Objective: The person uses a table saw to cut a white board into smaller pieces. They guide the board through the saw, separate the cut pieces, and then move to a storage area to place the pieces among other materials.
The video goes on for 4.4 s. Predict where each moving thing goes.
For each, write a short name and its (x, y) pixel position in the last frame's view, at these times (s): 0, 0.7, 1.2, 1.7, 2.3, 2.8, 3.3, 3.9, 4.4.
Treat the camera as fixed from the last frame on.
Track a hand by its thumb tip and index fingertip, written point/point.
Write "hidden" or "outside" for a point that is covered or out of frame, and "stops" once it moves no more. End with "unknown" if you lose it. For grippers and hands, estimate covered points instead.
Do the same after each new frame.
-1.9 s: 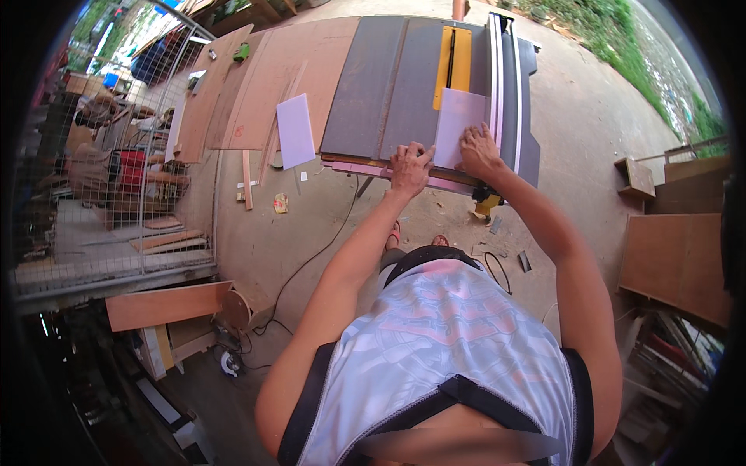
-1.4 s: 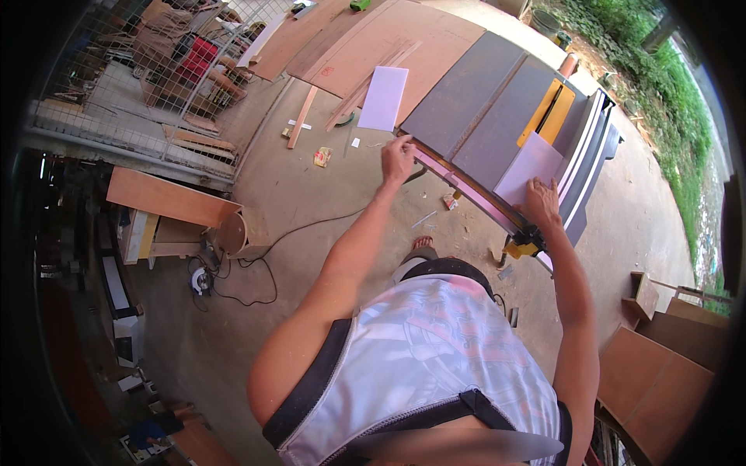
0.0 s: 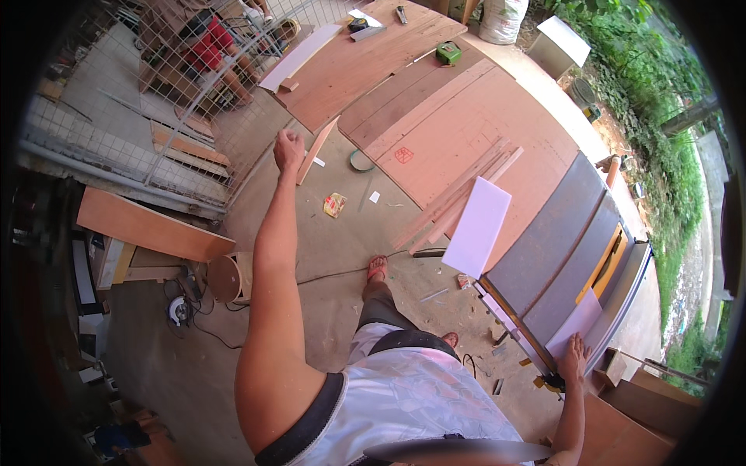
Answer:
white board: (576, 325) (581, 340) (573, 331) (571, 320) (568, 312) stops
plywood plank with one white face: (300, 56) (295, 64) (271, 70) (417, 261) (568, 332) (570, 329) (569, 330) (559, 322) (560, 324)
left hand: (301, 136)/(291, 137) (281, 94)/(268, 76) (232, 104)/(242, 106) (375, 299)/(404, 262) (520, 368)/(525, 340) (523, 363)/(528, 334) (519, 360)/(529, 331) (543, 327)/(564, 298) (549, 328)/(570, 300)
right hand: (555, 361)/(575, 335) (556, 376)/(580, 350) (549, 370)/(573, 344) (548, 354)/(571, 329) (541, 339)/(564, 314) (539, 337)/(562, 315) (539, 338)/(561, 316) (541, 337)/(563, 315) (546, 335)/(564, 318)

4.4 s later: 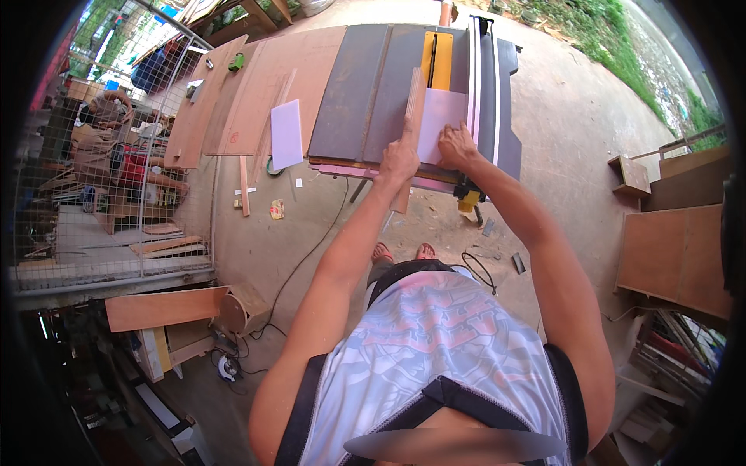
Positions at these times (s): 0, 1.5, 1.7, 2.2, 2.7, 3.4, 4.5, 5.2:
white board: (442, 125) (439, 120) (439, 119) (443, 116) (442, 115) (442, 110) (436, 107) (435, 104)
plywood plank with one white face: (409, 137) (411, 128) (411, 127) (413, 123) (414, 120) (414, 114) (411, 108) (411, 104)
left hand: (408, 150)/(402, 114) (411, 140)/(404, 105) (411, 137)/(403, 104) (416, 133)/(407, 100) (415, 130)/(406, 96) (418, 119)/(408, 90) (410, 119)/(403, 84) (409, 112)/(404, 81)
right hand: (440, 164)/(448, 137) (440, 153)/(443, 143) (440, 152)/(443, 141) (442, 151)/(446, 135) (443, 146)/(445, 135) (441, 146)/(447, 125) (436, 137)/(438, 126) (437, 132)/(438, 122)

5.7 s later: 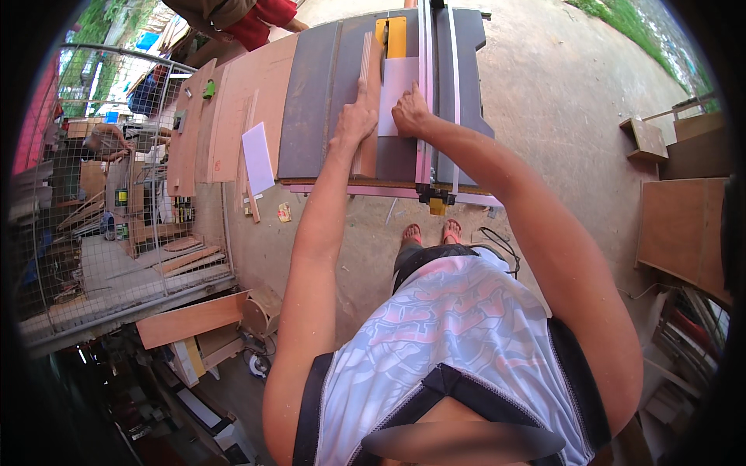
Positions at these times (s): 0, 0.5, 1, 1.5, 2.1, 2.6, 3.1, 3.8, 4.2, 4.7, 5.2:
white board: (399, 96) (399, 93) (399, 91) (400, 89) (399, 87) (399, 85) (399, 83) (397, 79) stops
plywood plank with one white face: (367, 103) (368, 98) (369, 94) (370, 90) (370, 86) (370, 83) (371, 80) (369, 79) (369, 77) stops
left hand: (368, 111)/(357, 79) (369, 107)/(357, 74) (369, 99)/(358, 71) (371, 94)/(359, 67) unknown
right hand: (404, 128)/(406, 115) (404, 125)/(406, 112) (404, 123)/(406, 110) (404, 120)/(406, 108) (403, 117)/(405, 106) (404, 116)/(406, 104) (403, 112)/(406, 102) (399, 107)/(402, 100) (398, 104)/(402, 98) stops

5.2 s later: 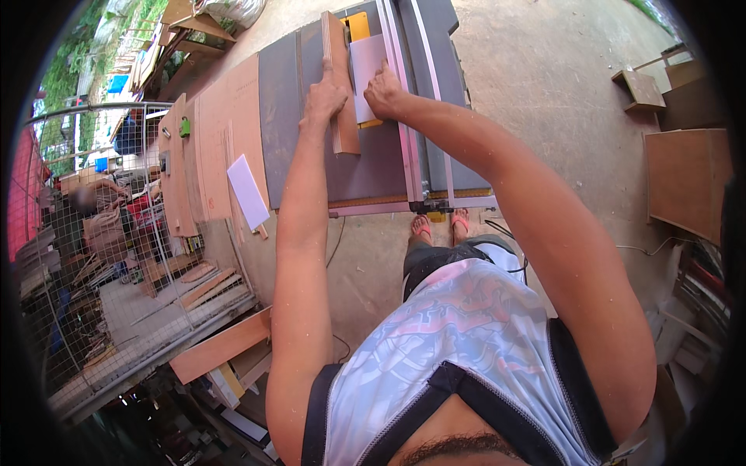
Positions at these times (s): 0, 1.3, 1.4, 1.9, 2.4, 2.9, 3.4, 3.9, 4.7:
white board: (369, 77) (369, 71) (369, 71) (369, 70) (369, 67) (368, 64) (367, 63) stops
plywood plank with one white face: (339, 82) (339, 74) (339, 74) (339, 71) (338, 67) (337, 64) (336, 62) (336, 59) (336, 55)
left hand: (339, 88)/(321, 58) (338, 81)/(321, 52) (338, 80)/(321, 51) (339, 77)/(321, 48) (336, 72)/(323, 44) (336, 68)/(323, 40) (336, 66)/(320, 39) (335, 66)/(322, 37) (337, 59)/(320, 32)
right hand: (377, 102)/(379, 96) (377, 96)/(378, 89) (377, 96)/(378, 88) (378, 95)/(378, 87) (378, 94)/(378, 86) (375, 92)/(377, 85) (374, 89)/(376, 82) (372, 86)/(375, 81) (371, 82)/(374, 78)

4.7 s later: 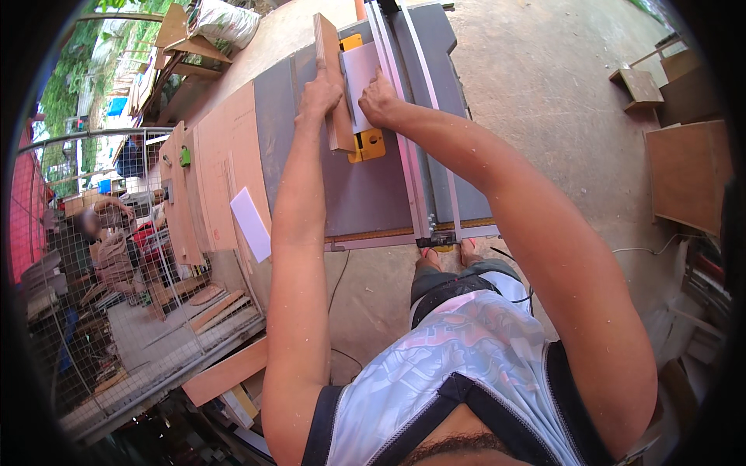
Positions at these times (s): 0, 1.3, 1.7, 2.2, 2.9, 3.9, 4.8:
white board: (364, 84) (360, 83) (361, 79) (360, 75) (360, 49) (350, 11) (474, 116)
right hand: (370, 109)/(373, 103) (367, 109)/(368, 101) (367, 105)/(369, 101) (366, 102)/(369, 98) (372, 80)/(365, 65) (353, 23)/(350, 22) (502, 159)/(484, 141)

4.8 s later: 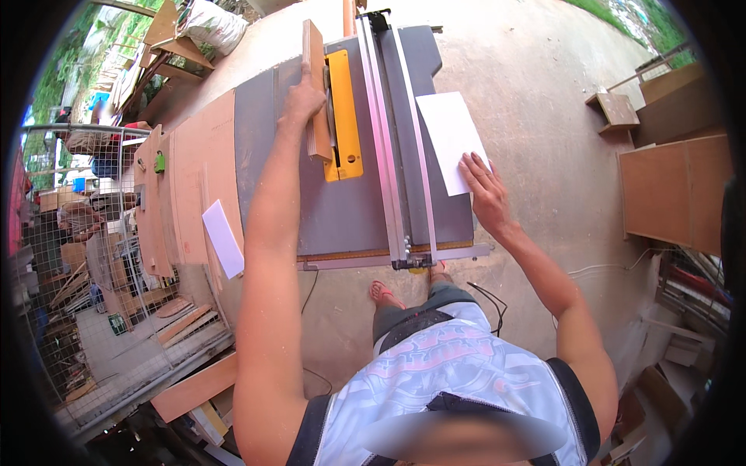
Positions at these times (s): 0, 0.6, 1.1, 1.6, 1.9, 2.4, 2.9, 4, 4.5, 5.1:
white board: (453, 140) (443, 155) stops
left hand: (316, 93)/(301, 61) (317, 90)/(302, 59) (328, 84)/(308, 53) (328, 84)/(306, 53) (332, 85)/(308, 54) (334, 89)/(309, 57) (328, 87)/(304, 54) stops
right hand: (478, 183)/(461, 164) (431, 284)/(421, 266) (336, 257)/(332, 253) (338, 215)/(333, 209) (338, 221)/(333, 215) (340, 226)/(335, 221) (310, 217)/(307, 212) (442, 274)/(437, 274) (469, 323)/(467, 325) (343, 284)/(354, 277)

